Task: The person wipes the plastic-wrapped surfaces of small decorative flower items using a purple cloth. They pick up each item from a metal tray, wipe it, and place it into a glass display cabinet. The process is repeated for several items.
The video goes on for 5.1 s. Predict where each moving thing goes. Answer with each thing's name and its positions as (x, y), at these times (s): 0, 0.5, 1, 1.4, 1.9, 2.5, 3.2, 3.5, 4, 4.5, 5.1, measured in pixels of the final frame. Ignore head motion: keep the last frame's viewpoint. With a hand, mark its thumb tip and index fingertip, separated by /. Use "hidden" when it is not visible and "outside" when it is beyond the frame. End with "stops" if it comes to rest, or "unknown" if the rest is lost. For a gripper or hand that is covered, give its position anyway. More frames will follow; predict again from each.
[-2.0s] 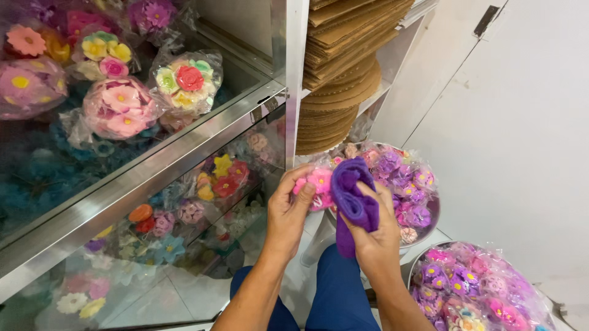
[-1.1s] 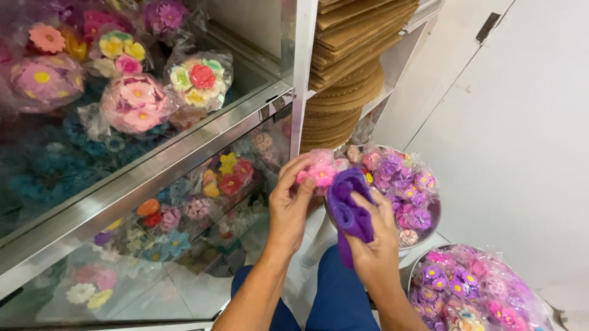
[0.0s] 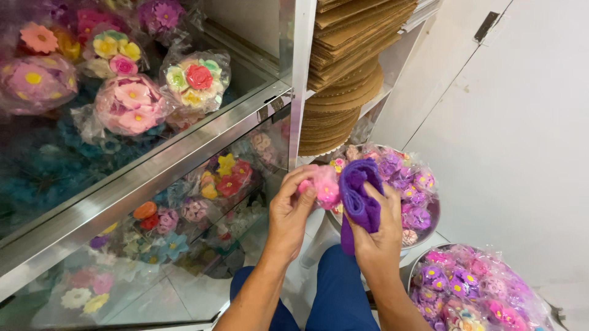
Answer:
purple cloth: (360, 197) (348, 215) (362, 198) (383, 202) (369, 195) (347, 215) (355, 207) (357, 213) (361, 216) (362, 207) (360, 211)
wrapped bright pink flower cluster: (323, 186) (317, 182) (330, 193) (321, 183) (337, 200) (324, 187) (324, 194) (320, 191) (317, 189) (330, 201) (323, 190)
left hand: (314, 188)/(319, 175) (322, 190)/(316, 172) (338, 208)/(334, 183) (340, 201)/(311, 164) (353, 220)/(337, 178) (335, 205)/(325, 169) (337, 212)/(329, 173) (329, 210)/(318, 167) (331, 205)/(311, 163) (341, 221)/(337, 179) (334, 209)/(319, 161)
right hand: (348, 211)/(363, 183) (339, 228)/(349, 201) (352, 203)/(360, 178) (372, 213)/(381, 184) (359, 206)/(368, 178) (346, 234)/(344, 205) (351, 221)/(354, 195) (351, 224)/(353, 198) (352, 227)/(356, 200) (356, 220)/(365, 192) (349, 221)/(355, 196)

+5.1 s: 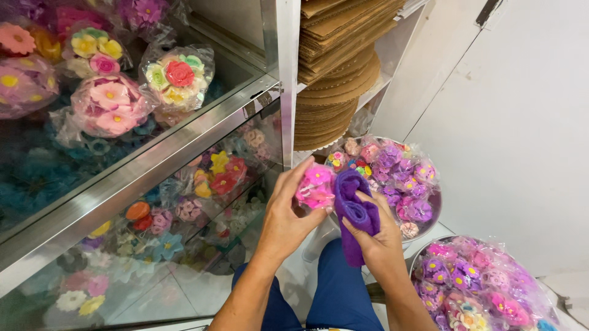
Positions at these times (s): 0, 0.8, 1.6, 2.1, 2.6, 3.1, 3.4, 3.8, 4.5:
purple cloth: (355, 208) (354, 196) (353, 192) (348, 197) (352, 188) (341, 209) (360, 196) (358, 202) (351, 204)
wrapped bright pink flower cluster: (316, 188) (322, 191) (326, 196) (323, 196) (327, 196) (324, 183) (320, 187) (320, 197) (316, 197)
left hand: (328, 207)/(311, 158) (332, 211)/(324, 173) (326, 208)/(329, 172) (327, 203)/(326, 166) (323, 206)/(324, 166) (325, 197)/(324, 168) (321, 202)/(319, 169) (329, 210)/(332, 179) (330, 210)/(327, 178)
right hand: (344, 219)/(351, 193) (350, 211)/(358, 183) (347, 205)/(356, 176) (342, 214)/(345, 184) (347, 201)/(352, 173) (348, 227)/(339, 199) (362, 213)/(361, 185) (358, 216)/(358, 189) (347, 220)/(350, 193)

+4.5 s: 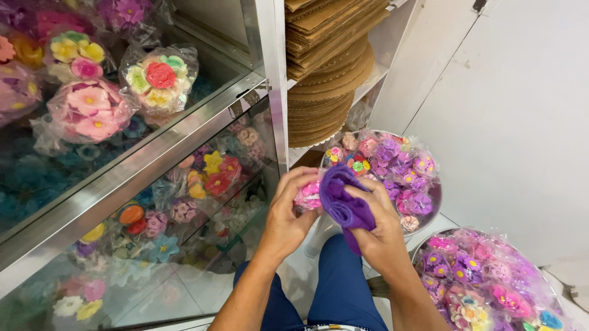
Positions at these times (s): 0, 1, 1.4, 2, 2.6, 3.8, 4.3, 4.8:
purple cloth: (346, 200) (344, 201) (350, 196) (354, 201) (361, 187) (338, 209) (347, 177) (312, 124)
wrapped bright pink flower cluster: (310, 195) (304, 179) (313, 186) (311, 180) (327, 178) (309, 174) (308, 174) (258, 104)
left hand: (325, 207)/(320, 175) (313, 194)/(299, 161) (322, 199)/(314, 169) (295, 182)/(300, 167) (310, 191)/(306, 166) (308, 188)/(298, 159) (311, 192)/(296, 156) (266, 130)/(221, 87)
right hand: (342, 217)/(344, 190) (335, 217)/(338, 186) (339, 208)/(343, 179) (343, 211)/(352, 183) (347, 195)/(361, 168) (329, 223)/(335, 195) (331, 187)/(343, 159) (293, 129)/(305, 94)

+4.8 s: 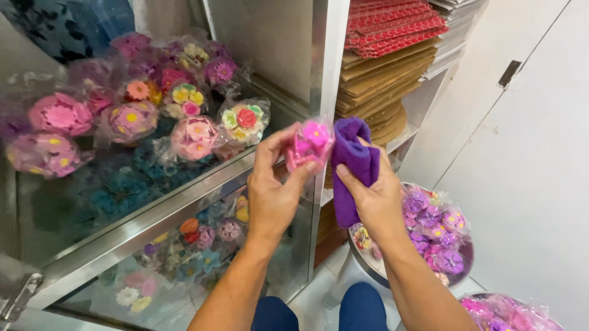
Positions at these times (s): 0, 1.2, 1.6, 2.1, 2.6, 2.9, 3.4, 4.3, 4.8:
purple cloth: (353, 165) (360, 161) (446, 189) (481, 235) (475, 268) (462, 277) (464, 280) (458, 285) (455, 281)
wrapped bright pink flower cluster: (310, 146) (285, 106) stops
wrapped purple flower cluster: (419, 242) (419, 242) (419, 242) (419, 242) (419, 242) (419, 242) (420, 240) (410, 258) (412, 247)
left hand: (320, 165)/(292, 131) (297, 129)/(285, 88) (307, 126)/(307, 105) (384, 208)/(392, 194) (388, 250)/(396, 243) (396, 247)/(398, 229) (419, 248)/(424, 245) (400, 272)/(406, 257) (412, 265)/(397, 240)
right hand: (338, 168)/(350, 141) (347, 160)/(357, 142) (434, 184)/(444, 179) (471, 226)/(480, 227) (467, 256)/(475, 264) (455, 266)/(462, 271) (457, 269)/(464, 274) (451, 274)/(459, 279) (449, 270)/(455, 271)

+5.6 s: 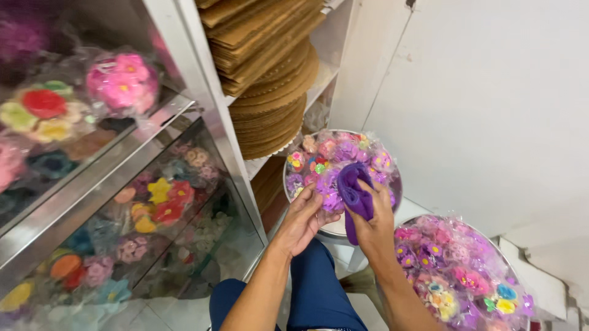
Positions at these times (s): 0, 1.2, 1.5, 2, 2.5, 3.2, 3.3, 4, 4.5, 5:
purple cloth: (355, 195) (316, 176) (286, 214) (305, 165) (270, 212) (277, 184) (271, 200) (290, 178) (292, 191) (291, 197)
wrapped purple flower cluster: (329, 190) (289, 199) (282, 179) (280, 193) (274, 176) (257, 187) (256, 180) (253, 192) (251, 189) (250, 183)
left hand: (319, 196)/(324, 183) (285, 211)/(290, 181) (269, 196)/(272, 174) (268, 198)/(278, 173) (268, 195)/(261, 170) (256, 197)/(259, 173) (254, 199)/(252, 173) (245, 202)/(250, 178) (241, 199)/(250, 201) (241, 199)/(240, 174)
right hand: (344, 204)/(357, 180) (305, 191)/(313, 158) (295, 228)/(284, 202) (304, 179)/(306, 150) (287, 229)/(263, 203) (293, 202)/(276, 173) (276, 218)/(269, 190) (296, 196)/(287, 166) (302, 208)/(291, 180) (297, 216)/(291, 186)

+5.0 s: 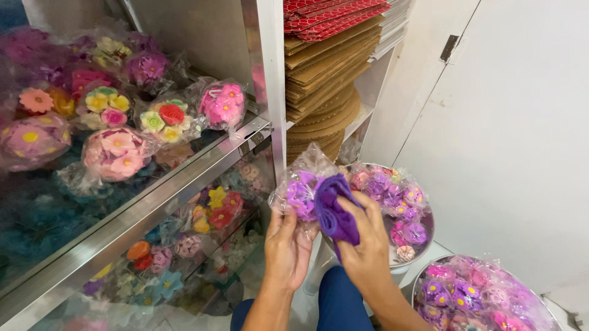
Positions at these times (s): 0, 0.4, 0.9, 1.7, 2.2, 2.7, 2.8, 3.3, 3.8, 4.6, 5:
purple cloth: (337, 211) (327, 225) (354, 203) (347, 199) (334, 206) (359, 204) (356, 219) (355, 242) (388, 202) (364, 206) (370, 226)
wrapped purple flower cluster: (304, 193) (303, 189) (313, 200) (319, 207) (311, 203) (320, 196) (325, 197) (334, 207) (323, 201) (326, 212) (321, 206)
left hand: (292, 208)/(291, 187) (290, 208)/(291, 190) (297, 212)/(302, 197) (311, 214)/(310, 191) (312, 214)/(313, 193) (324, 221)/(313, 189) (331, 221)/(320, 189) (334, 221)/(299, 179) (338, 222)/(311, 185) (319, 211)/(324, 200) (300, 206)/(299, 200)
right hand: (340, 228)/(339, 200) (334, 237)/(329, 213) (345, 214)/(350, 188) (352, 222)/(347, 189) (340, 219)/(334, 194) (347, 203)/(353, 184) (345, 206)/(343, 200) (351, 211)/(344, 208) (382, 197)/(390, 188) (353, 214)/(364, 190) (369, 223)/(364, 212)

